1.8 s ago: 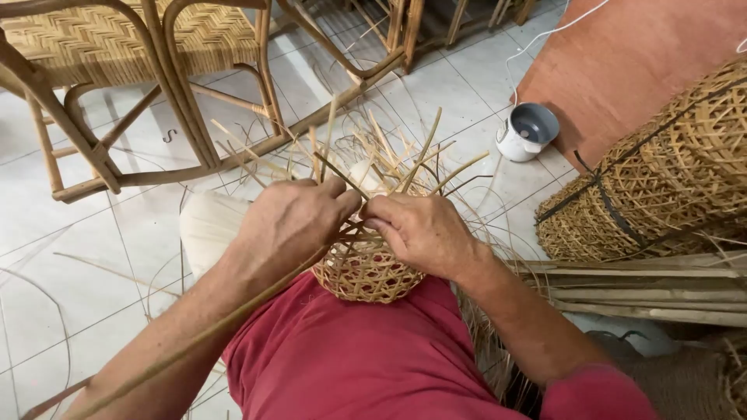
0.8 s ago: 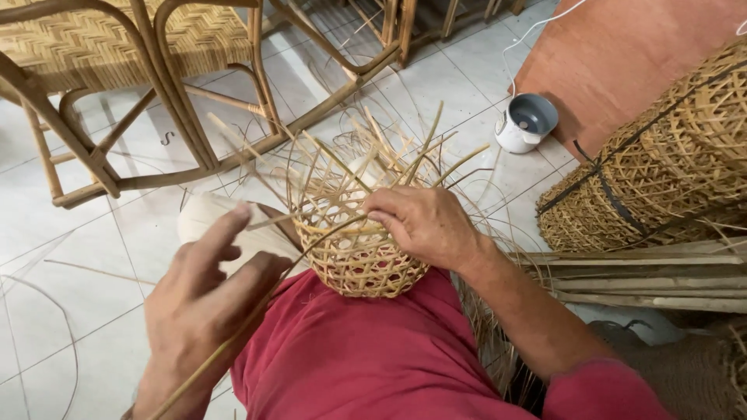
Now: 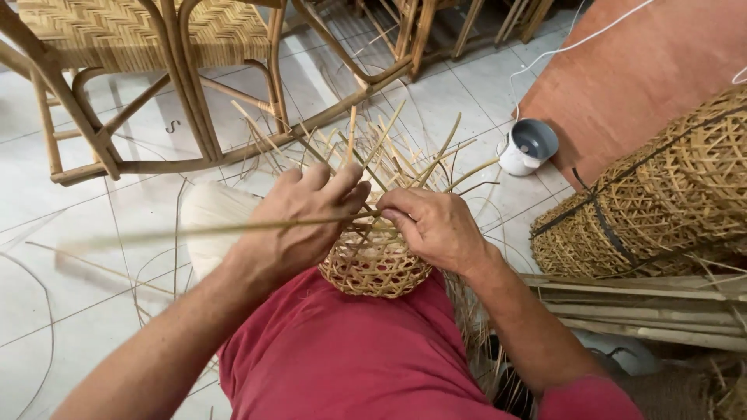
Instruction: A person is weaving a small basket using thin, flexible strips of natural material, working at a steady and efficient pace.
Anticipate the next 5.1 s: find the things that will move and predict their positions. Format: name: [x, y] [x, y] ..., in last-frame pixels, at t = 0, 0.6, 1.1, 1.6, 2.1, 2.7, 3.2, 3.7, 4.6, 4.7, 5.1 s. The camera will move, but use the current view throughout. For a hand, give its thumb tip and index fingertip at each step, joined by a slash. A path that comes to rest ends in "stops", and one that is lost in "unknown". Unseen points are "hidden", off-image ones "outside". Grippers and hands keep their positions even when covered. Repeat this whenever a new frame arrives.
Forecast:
small woven basket: [373, 241] [365, 244] [363, 246] [360, 245] [371, 240] [368, 235] [369, 235] [371, 233] [357, 237] [359, 236] [354, 242]
left hand: [345, 211]/[355, 201] [331, 231]/[327, 225] [302, 259]/[296, 247] [311, 267]/[295, 271] [350, 233]/[357, 223] [367, 220]/[363, 197] [370, 227]/[365, 202] [368, 222]/[365, 205] [349, 259]/[320, 198] [344, 259]/[313, 200] [343, 268]/[311, 208]
right hand: [384, 208]/[376, 207] [375, 215]/[363, 210] [377, 222]/[366, 217] [376, 221]/[367, 216] [372, 212]/[364, 208] [375, 226]/[368, 200] [378, 225]/[371, 205] [377, 224]/[378, 221] [383, 234]/[396, 208] [379, 232]/[390, 208] [378, 242]/[388, 206]

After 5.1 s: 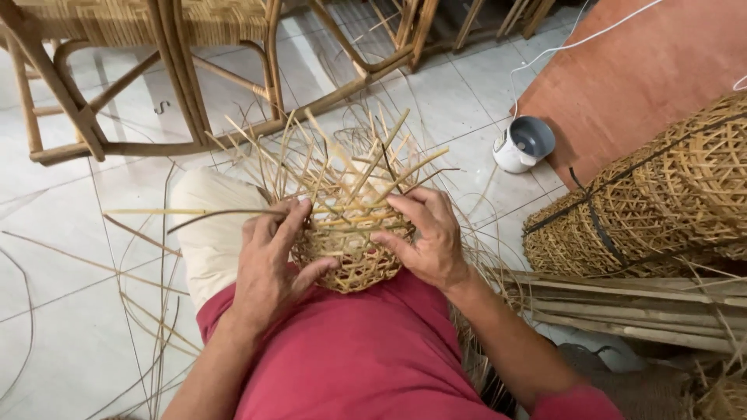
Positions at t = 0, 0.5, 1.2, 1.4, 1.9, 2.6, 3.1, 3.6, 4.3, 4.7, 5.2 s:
small woven basket: [353, 236] [347, 229] [348, 231] [346, 229] [350, 234] [364, 237] [360, 230] [363, 229] [371, 226] stops
left hand: [340, 263]/[309, 199] [335, 262]/[318, 225] [339, 229]/[343, 206] [333, 224]/[338, 206] [332, 246]/[338, 208] [355, 267]/[330, 205] [351, 240]/[321, 210] [349, 251]/[320, 203] [344, 246]/[296, 208] [359, 239]/[342, 188] [359, 234]/[343, 195]
right hand: [376, 237]/[388, 200] [379, 242]/[395, 203] [367, 241]/[373, 205] [362, 239]/[365, 206] [394, 226]/[406, 189] [384, 257]/[399, 206] [379, 231]/[394, 207] [385, 244]/[412, 191] [394, 244]/[429, 188] [378, 241]/[415, 188] [377, 230]/[414, 194]

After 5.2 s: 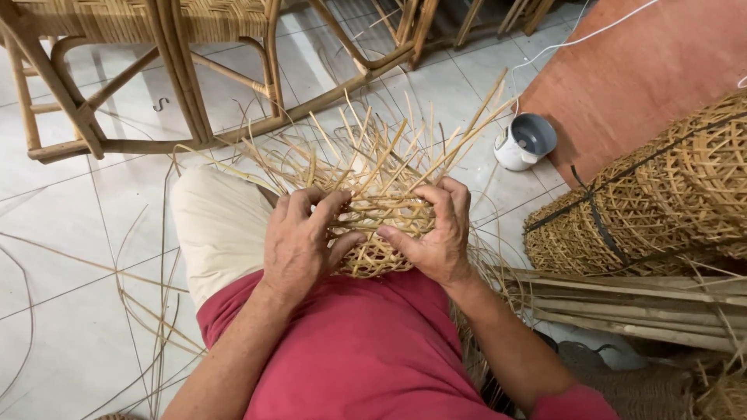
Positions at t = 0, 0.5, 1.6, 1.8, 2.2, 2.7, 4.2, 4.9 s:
small woven basket: [373, 224] [371, 229] [372, 224] [369, 229] [367, 236] [364, 237] [365, 232] [358, 228]
left hand: [363, 234]/[347, 194] [358, 250]/[340, 204] [348, 243]/[333, 195] [352, 257]/[335, 215] [361, 246]/[359, 218] [354, 235]/[360, 210] [357, 212]/[339, 216] [364, 257]/[362, 233]
right hand: [381, 230]/[419, 193] [390, 252]/[425, 197] [412, 226]/[423, 188] [416, 232]/[425, 194] [401, 246]/[416, 206] [396, 246]/[411, 209] [390, 238]/[412, 203] [385, 240]/[405, 203]

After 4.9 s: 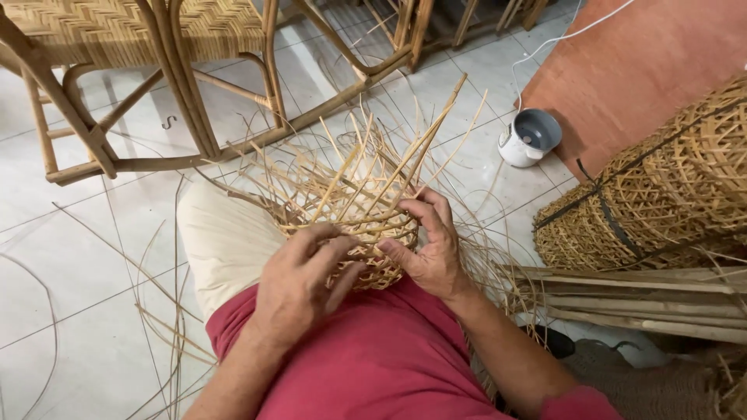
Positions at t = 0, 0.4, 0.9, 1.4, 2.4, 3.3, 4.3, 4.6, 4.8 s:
small woven basket: [353, 233] [351, 231] [349, 233] [353, 225] [348, 232] [367, 222] [354, 230] [343, 228] [343, 232]
left hand: [359, 262]/[355, 238] [364, 262]/[368, 223] [359, 254]/[367, 224] [355, 285]/[375, 274] [275, 274]/[252, 231] [311, 273]/[303, 244] [335, 308]/[329, 261] [337, 259]/[320, 212] [333, 254]/[316, 206]
right hand: [380, 244]/[399, 206] [384, 238]/[396, 204] [377, 230]/[392, 211] [431, 256]/[433, 184] [418, 222]/[401, 187] [422, 184]/[379, 179] [401, 227]/[424, 174] [387, 247]/[410, 181] [402, 255]/[417, 185]

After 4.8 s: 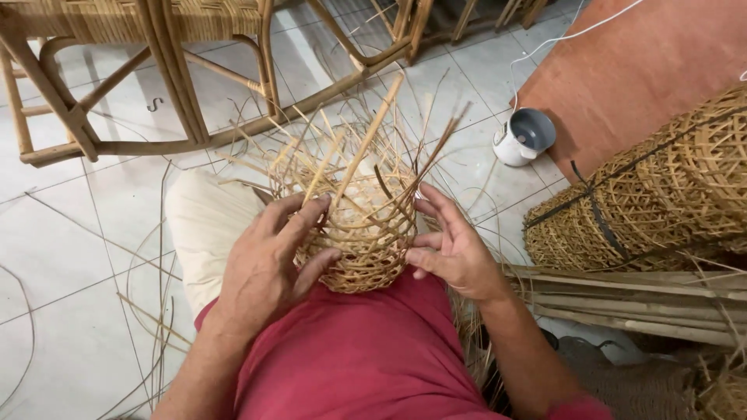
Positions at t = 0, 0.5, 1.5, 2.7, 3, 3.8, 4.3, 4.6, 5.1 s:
left hand: [340, 253]/[324, 203] [349, 235]/[350, 187] [340, 223]/[314, 183] [357, 237]/[357, 193] [361, 242]/[359, 191] [361, 255]/[347, 192] [362, 255]/[346, 194] [359, 250]/[346, 197] [358, 251]/[341, 201]
right hand: [410, 255]/[425, 184] [395, 237]/[395, 195] [377, 223]/[386, 203] [371, 214]/[374, 198] [405, 225]/[407, 209] [385, 225]/[417, 191] [383, 219]/[381, 197] [383, 218]/[384, 208] [390, 223]/[388, 197]

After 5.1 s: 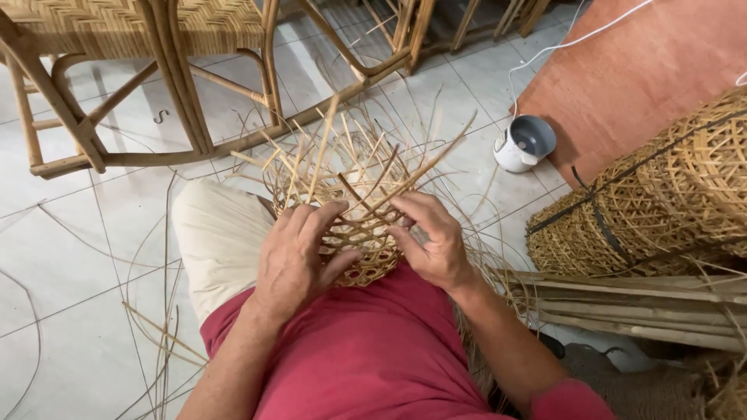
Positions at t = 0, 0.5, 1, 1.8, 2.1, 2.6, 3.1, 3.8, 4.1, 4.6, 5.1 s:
small woven basket: [348, 229] [369, 217] [341, 221] [321, 223] [288, 198] [238, 180] [222, 173] [290, 195] [300, 201] [302, 203] [311, 204]
long loose rattan strip: hidden hidden [519, 145] [519, 67] [470, 45] [416, 49] [513, 56] [573, 39] outside [456, 35] [463, 40]
left hand: [360, 256]/[343, 206] [362, 254]/[327, 202] [277, 222]/[244, 187] [216, 230]/[202, 199] [256, 236]/[189, 208] [262, 223]/[201, 212] [260, 210]/[236, 199] [316, 232]/[308, 211] [325, 236]/[317, 215] [332, 241]/[322, 217] [323, 236]/[304, 209]
right hand: [391, 227]/[389, 202] [421, 232]/[428, 173] [439, 213]/[439, 187] [407, 205]/[395, 197] [495, 120]/[494, 116] [495, 174]/[490, 176] [578, 130]/[579, 86] outside outside [475, 84]/[468, 76] [452, 86]/[445, 69]

